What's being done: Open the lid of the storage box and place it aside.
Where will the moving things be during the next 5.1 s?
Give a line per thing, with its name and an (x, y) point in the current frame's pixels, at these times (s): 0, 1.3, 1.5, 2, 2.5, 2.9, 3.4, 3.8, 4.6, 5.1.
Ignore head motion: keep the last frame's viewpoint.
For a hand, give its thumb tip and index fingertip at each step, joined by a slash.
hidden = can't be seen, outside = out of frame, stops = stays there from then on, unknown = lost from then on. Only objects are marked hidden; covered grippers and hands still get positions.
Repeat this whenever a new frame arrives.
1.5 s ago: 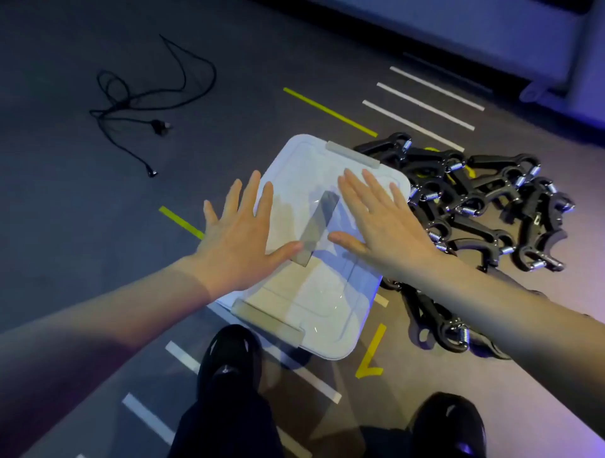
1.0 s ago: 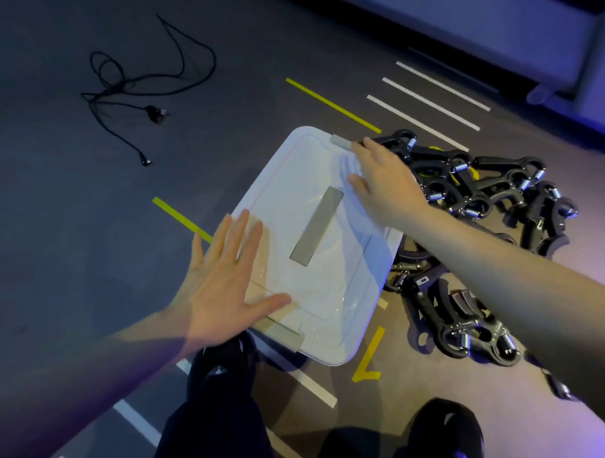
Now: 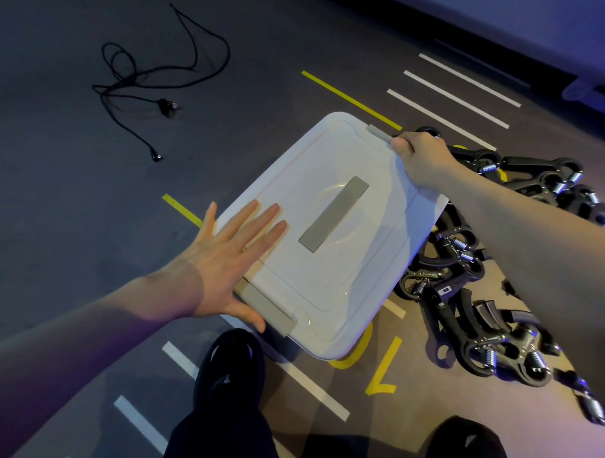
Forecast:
white box lid with grey handle: (333, 222) (328, 233) (327, 232) (330, 227) (328, 226) (333, 222) (465, 235) outside outside outside
clear plastic storage box: (326, 247) (323, 241) (323, 240) (304, 224) stops
left hand: (271, 325)/(284, 221) (267, 284)/(191, 241) (256, 289)/(188, 245) (237, 280)/(198, 227) (277, 233)/(247, 187) (290, 215)/(259, 167) (445, 214)/(450, 140) outside outside outside
right hand: (399, 136)/(398, 151) (307, 259)/(313, 207) (305, 260)/(309, 209) (327, 243)/(315, 205) (344, 204)/(342, 210) (373, 202)/(360, 201) (522, 249)/(516, 231) outside outside outside

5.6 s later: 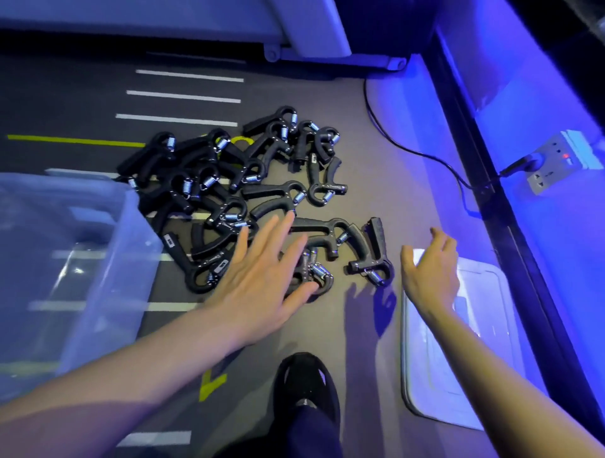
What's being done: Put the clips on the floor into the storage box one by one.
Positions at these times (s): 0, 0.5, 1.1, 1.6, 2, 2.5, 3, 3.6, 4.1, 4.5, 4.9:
black hand grip clip: (253, 291) (253, 291) (253, 291) (252, 290) (252, 289) (254, 282) (179, 226) outside outside (35, 257) (75, 254)
left hand: (311, 277)/(302, 220) (22, 228)/(17, 160) (60, 327)/(57, 277) (99, 315)/(69, 262) (97, 318)/(66, 263) (94, 311)/(70, 264) (95, 311)/(88, 273) outside outside outside outside
right hand: (405, 239)/(427, 224) (102, 159)/(137, 106) (191, 251)/(209, 227) (249, 280)/(255, 260) (253, 283)/(264, 269) (253, 272)/(256, 269) (186, 223)/(191, 216) outside (17, 210)/outside (84, 230)/(69, 219) (113, 237)/(105, 225)

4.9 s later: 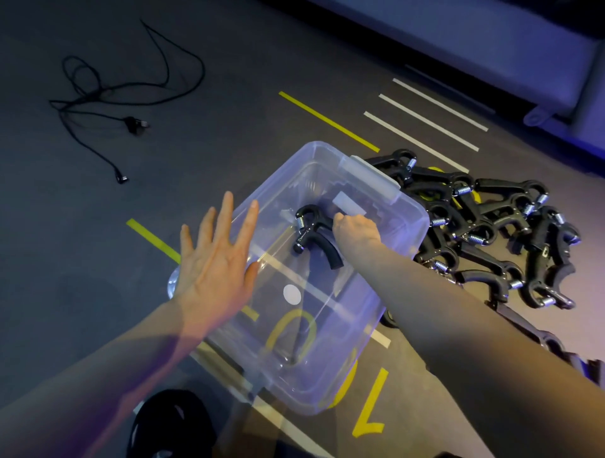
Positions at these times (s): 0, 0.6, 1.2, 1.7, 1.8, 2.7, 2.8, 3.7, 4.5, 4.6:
black hand grip clip: (444, 304) (444, 304) (444, 304) (444, 304) (444, 304) (462, 284) (471, 278) (295, 272) (289, 258) (288, 261)
left hand: (254, 263)/(248, 203) (260, 258)/(245, 196) (321, 292)/(294, 232) (364, 378)/(348, 312) (365, 373)/(351, 310) (375, 387)/(355, 303) (375, 387)/(354, 303) (286, 273)/(269, 247) (283, 297)/(262, 236) (277, 295)/(259, 234)
right hand: (352, 234)/(345, 218) (334, 239)/(324, 231) (395, 232)/(417, 170) (425, 341)/(434, 301) (412, 336)/(417, 302) (478, 306)/(472, 303) (501, 302)/(496, 296) (338, 312)/(332, 311) (316, 281)/(296, 269) (317, 280)/(299, 265)

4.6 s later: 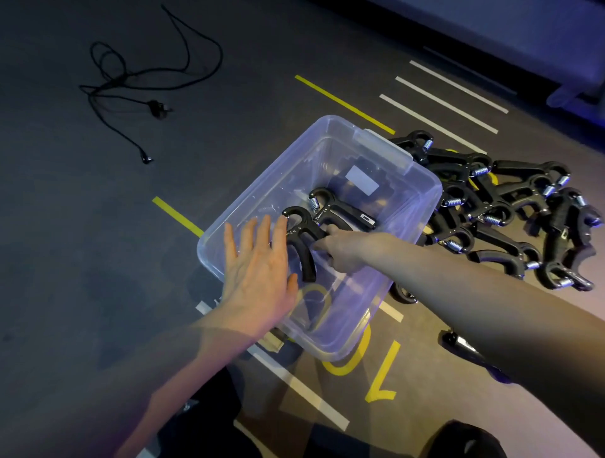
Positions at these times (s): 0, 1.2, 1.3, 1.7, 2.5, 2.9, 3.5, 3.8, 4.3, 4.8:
black hand grip clip: (421, 282) (421, 282) (421, 282) (421, 282) (512, 235) (522, 145) (295, 200) (294, 261) (275, 271) (282, 278)
left hand: (296, 262)/(280, 203) (372, 265)/(342, 206) (394, 278)/(365, 218) (396, 300)/(391, 238) (400, 312)/(377, 240) (375, 250)/(341, 184) (291, 213)/(286, 201) (280, 244)/(291, 238) (257, 248)/(268, 213) (263, 243)/(269, 210)
right hand: (333, 254)/(315, 241) (395, 194)/(392, 170) (432, 217)/(435, 195) (407, 280)/(411, 261) (493, 266)/(493, 227) (465, 199)/(463, 149) (332, 203)/(318, 189) (297, 256)/(297, 251) (294, 286)/(281, 292) (313, 319)/(301, 309)

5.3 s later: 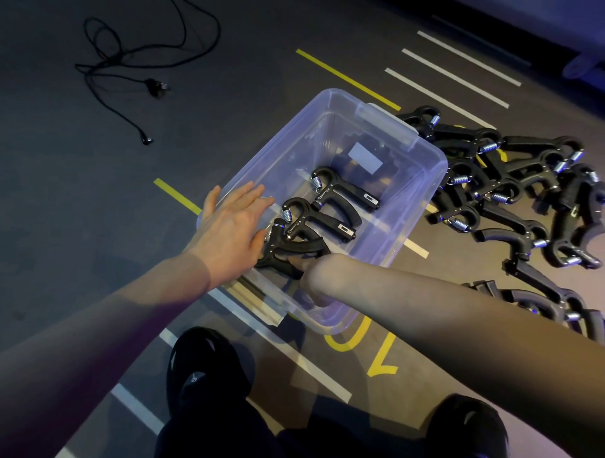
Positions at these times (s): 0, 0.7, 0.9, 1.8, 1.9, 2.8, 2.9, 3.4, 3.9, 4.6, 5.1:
black hand grip clip: (286, 252) (285, 256) (283, 256) (304, 263) stops
black hand grip clip: (505, 310) (505, 310) (505, 310) (505, 310) (505, 310) (505, 310) (518, 315) (520, 303) (502, 152) (364, 138) (345, 168)
left hand: (263, 223)/(273, 187) (264, 223)/(273, 187) (264, 221)/(273, 188) (345, 199)/(327, 150) (389, 205)/(366, 146) (454, 275)/(436, 215) (453, 274)/(435, 214) (446, 272)/(431, 212) (451, 198)/(412, 144) (359, 170)/(340, 156) (361, 199)/(338, 195)
right hand: (314, 291)/(295, 275) (311, 293)/(290, 285) (310, 293)/(295, 287) (300, 222)/(297, 193) (339, 206)/(346, 157) (515, 315)/(520, 304) (521, 316)/(521, 307) (527, 281)/(515, 269) (558, 142)/(542, 119) (448, 112)/(445, 101) (346, 154)/(337, 178)

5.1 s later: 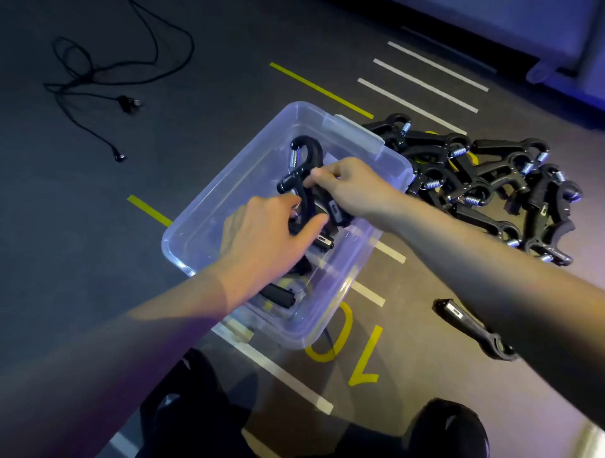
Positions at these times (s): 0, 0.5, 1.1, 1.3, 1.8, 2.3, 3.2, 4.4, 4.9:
black hand grip clip: (310, 179) (310, 201) (309, 194) stops
black hand grip clip: (475, 328) (475, 328) (475, 328) (475, 328) (475, 328) (475, 328) (475, 328) (454, 241) (483, 229)
left hand: (324, 211)/(303, 207) (274, 226)/(241, 163) (271, 227)/(242, 164) (272, 227)/(243, 163) (274, 221)/(241, 163) (412, 251)/(383, 182) (427, 281)/(399, 220) (428, 276)/(403, 220) (415, 270)/(401, 210)
right hand: (310, 166)/(303, 190) (309, 188)/(316, 203) (307, 243)/(308, 198) (307, 243)/(305, 197) (297, 237)/(301, 194) (400, 223)/(438, 175) (481, 317)/(496, 303) (431, 272)/(424, 256) (450, 252)/(446, 226)

